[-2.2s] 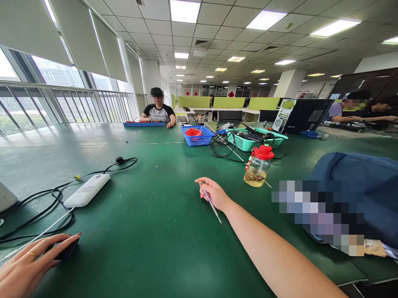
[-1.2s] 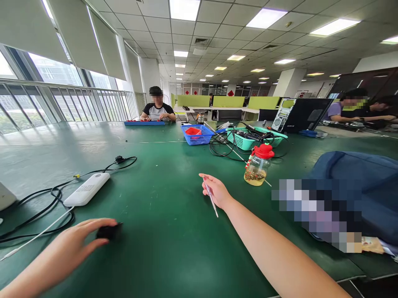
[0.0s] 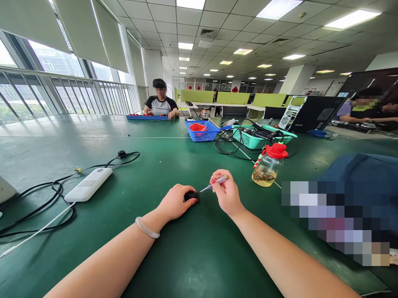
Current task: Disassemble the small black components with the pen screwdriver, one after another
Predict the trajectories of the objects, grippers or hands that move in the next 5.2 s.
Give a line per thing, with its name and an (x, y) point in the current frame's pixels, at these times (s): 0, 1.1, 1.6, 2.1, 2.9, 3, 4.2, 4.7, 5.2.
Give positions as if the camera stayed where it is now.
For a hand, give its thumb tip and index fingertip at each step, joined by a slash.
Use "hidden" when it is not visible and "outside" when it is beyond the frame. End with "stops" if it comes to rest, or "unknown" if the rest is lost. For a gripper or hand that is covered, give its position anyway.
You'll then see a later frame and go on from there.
pen screwdriver: (215, 183) (214, 183) (209, 189) (203, 201) (199, 223) (200, 224) (211, 184) (213, 184) (210, 190)
right hand: (212, 178)/(213, 175) (209, 180)/(217, 174) (204, 188)/(209, 183) (197, 203)/(201, 202) (192, 215)/(192, 219) (193, 214)/(193, 220) (208, 177)/(211, 177) (208, 177)/(211, 177) (205, 185)/(206, 182)

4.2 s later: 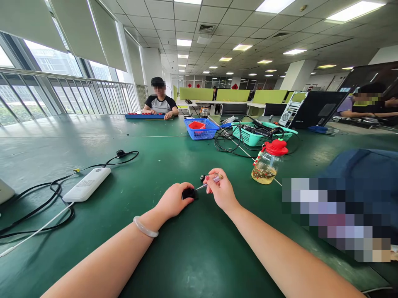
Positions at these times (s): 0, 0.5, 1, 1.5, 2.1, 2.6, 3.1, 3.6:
pen screwdriver: (209, 183) (210, 183) (208, 189) (200, 198) (203, 189) (212, 180) (209, 176) (213, 175)
small black component: (188, 194) (189, 194) (189, 194) (186, 195) (188, 194) (189, 194) (190, 194) (199, 181)
left hand: (191, 199)/(194, 190) (191, 199)/(194, 190) (192, 202)/(195, 190) (191, 199)/(194, 198) (195, 197)/(198, 192) (179, 184)/(188, 176) (199, 196)/(198, 177) (203, 184)/(204, 175)
right hand: (205, 176)/(209, 176) (206, 175)/(209, 176) (202, 184)/(204, 181) (192, 197)/(193, 199) (195, 188)/(196, 191) (210, 176)/(209, 177) (207, 177)/(205, 176) (211, 174)/(209, 172)

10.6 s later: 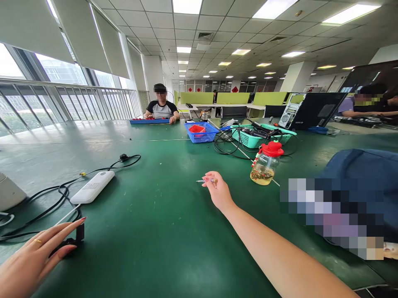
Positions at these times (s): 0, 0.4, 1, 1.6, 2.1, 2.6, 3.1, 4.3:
pen screwdriver: (207, 181) (206, 181) (206, 181) (205, 186) (203, 202) (204, 191) stops
right hand: (206, 179)/(205, 176) (206, 178)/(205, 176) (205, 179)/(204, 176) (203, 186)/(199, 181) (194, 203)/(201, 211) (204, 182)/(201, 190) (205, 185)/(204, 197) (201, 187)/(202, 192)

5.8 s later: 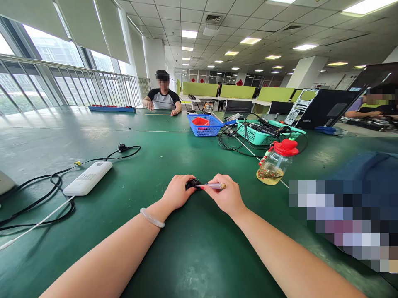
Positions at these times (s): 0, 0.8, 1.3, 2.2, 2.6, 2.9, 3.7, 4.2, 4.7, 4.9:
pen screwdriver: (210, 186) (207, 184) (204, 195) (210, 185) (212, 177) (218, 173) (213, 177) (214, 178) (211, 179) (211, 181)
left hand: (195, 188)/(196, 180) (194, 188)/(196, 179) (193, 188)/(195, 179) (191, 187)/(195, 174) (189, 187)/(195, 173) (189, 187)/(194, 170) (193, 190)/(196, 179) stops
right hand: (203, 185)/(210, 188) (209, 184)/(202, 178) (203, 192)/(196, 192) (206, 186)/(206, 184) (212, 177)/(212, 174) (219, 170)/(222, 167) (216, 174)/(214, 165) (214, 175)/(215, 166) (214, 177)/(212, 170) (214, 180)/(211, 174)

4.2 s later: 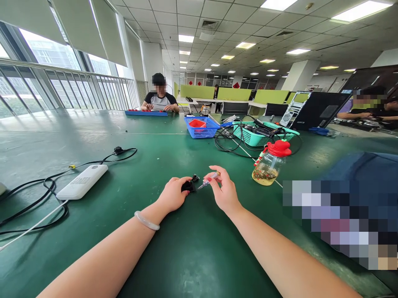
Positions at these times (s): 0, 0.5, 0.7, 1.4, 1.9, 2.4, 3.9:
pen screwdriver: (209, 180) (206, 181) (205, 182) (205, 183) (207, 180) (215, 172) (212, 178)
left hand: (186, 191)/(192, 179) (186, 193)/(192, 180) (187, 193)/(192, 180) (190, 193)/(194, 181) (190, 188)/(197, 178) (178, 185)/(182, 182) (194, 193)/(193, 181)
right hand: (209, 177)/(209, 168) (209, 179)/(206, 172) (208, 182)/(205, 176) (207, 185)/(204, 180) (206, 178)/(208, 176) (218, 169)/(221, 170) (217, 172)/(220, 170)

